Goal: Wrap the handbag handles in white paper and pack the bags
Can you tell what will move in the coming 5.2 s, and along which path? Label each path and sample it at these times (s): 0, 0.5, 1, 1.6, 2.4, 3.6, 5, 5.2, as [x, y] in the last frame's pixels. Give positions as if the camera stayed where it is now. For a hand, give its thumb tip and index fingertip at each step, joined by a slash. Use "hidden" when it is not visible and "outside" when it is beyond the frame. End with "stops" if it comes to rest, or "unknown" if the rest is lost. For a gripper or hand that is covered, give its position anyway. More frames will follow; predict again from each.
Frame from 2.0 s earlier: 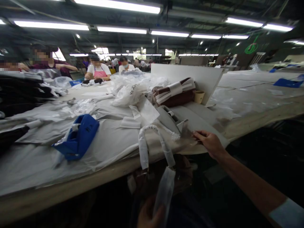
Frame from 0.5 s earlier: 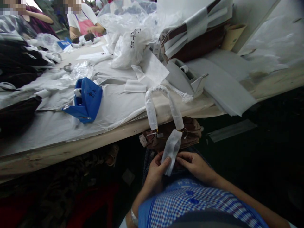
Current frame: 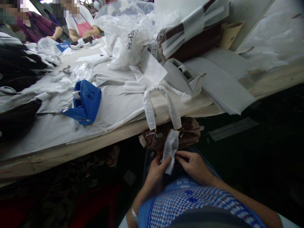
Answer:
brown handbag with paper-wrapped handle: [170, 139] [171, 138] [169, 139] [167, 140] [142, 87] [144, 101] stops
left hand: [171, 157]/[169, 152] [175, 159]/[167, 149] [168, 159]/[165, 151] [155, 144]/[156, 139] [97, 78]/[87, 70] [111, 81]/[113, 84] [112, 76]/[114, 86] [113, 70]/[119, 80]
right hand: [176, 157]/[170, 155] [177, 156]/[171, 148] [181, 148]/[177, 149] [191, 133]/[185, 128] unknown

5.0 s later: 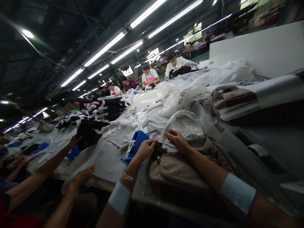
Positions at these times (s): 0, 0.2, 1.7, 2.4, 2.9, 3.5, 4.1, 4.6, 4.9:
brown handbag with paper-wrapped handle: [188, 170] [187, 170] [179, 159] [195, 171] [194, 173] [192, 171] [196, 173] stops
small white paper sheet: hidden hidden hidden [162, 120] [179, 140] [169, 144] [170, 137] [169, 136] [165, 137]
left hand: [160, 140]/[160, 145] [162, 136]/[165, 140] [156, 140]/[162, 140] [156, 141]/[161, 142] [158, 140]/[160, 138] [159, 142]/[161, 138] [162, 132]/[155, 125] [177, 138]/[180, 135] [174, 136]/[172, 137]

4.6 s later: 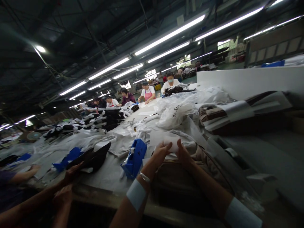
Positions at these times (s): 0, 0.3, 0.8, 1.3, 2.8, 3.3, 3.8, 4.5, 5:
brown handbag with paper-wrapped handle: [190, 176] [190, 176] [190, 176] [190, 176] [186, 176] [184, 176] [183, 171] [186, 173] [187, 173]
small white paper sheet: [165, 141] [162, 143] [165, 145] [167, 148] [173, 148] [172, 149] [167, 149] [159, 148] [157, 147]
left hand: [172, 142]/[174, 141] [170, 141]/[168, 143] [171, 146]/[173, 145] [162, 143]/[161, 143] [158, 149]/[153, 151] [156, 145]/[157, 149] [157, 146]/[158, 146] [158, 149]/[157, 145] [161, 150]/[160, 149]
right hand: [180, 138]/[170, 136] [173, 142]/[170, 142] [176, 139]/[169, 142] [176, 139]/[171, 145] [176, 145]/[176, 146] [175, 145]/[175, 147] unknown

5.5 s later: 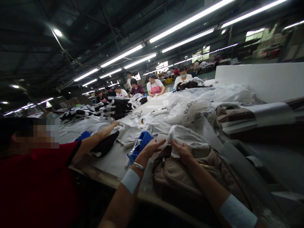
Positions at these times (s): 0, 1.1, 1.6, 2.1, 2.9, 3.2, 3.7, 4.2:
brown handbag with paper-wrapped handle: [195, 175] [198, 176] [199, 176] [201, 178] [201, 180] [198, 178] [197, 178] [195, 177]
small white paper sheet: [165, 141] [165, 141] [167, 141] [171, 144] stops
left hand: [166, 139]/[164, 139] [169, 142]/[166, 141] [168, 143]/[168, 142] [169, 146]/[170, 147] [166, 149]/[167, 142] [171, 154]/[166, 139] [169, 149]/[167, 140] [169, 147]/[168, 145]
right hand: [170, 140]/[171, 141] [170, 141]/[169, 141] [172, 140]/[172, 144] [171, 141]/[175, 148] [169, 141]/[168, 147] [169, 144]/[168, 142] stops

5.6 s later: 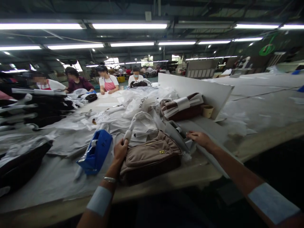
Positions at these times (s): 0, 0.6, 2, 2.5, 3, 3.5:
left hand: [127, 140]/[129, 142] [127, 140]/[129, 141] [127, 139]/[128, 136] stops
right hand: [187, 134]/[188, 138] [201, 141]/[201, 142] [125, 135]/[128, 139] [126, 139]/[128, 141] [128, 138]/[131, 141] [130, 139]/[131, 141]

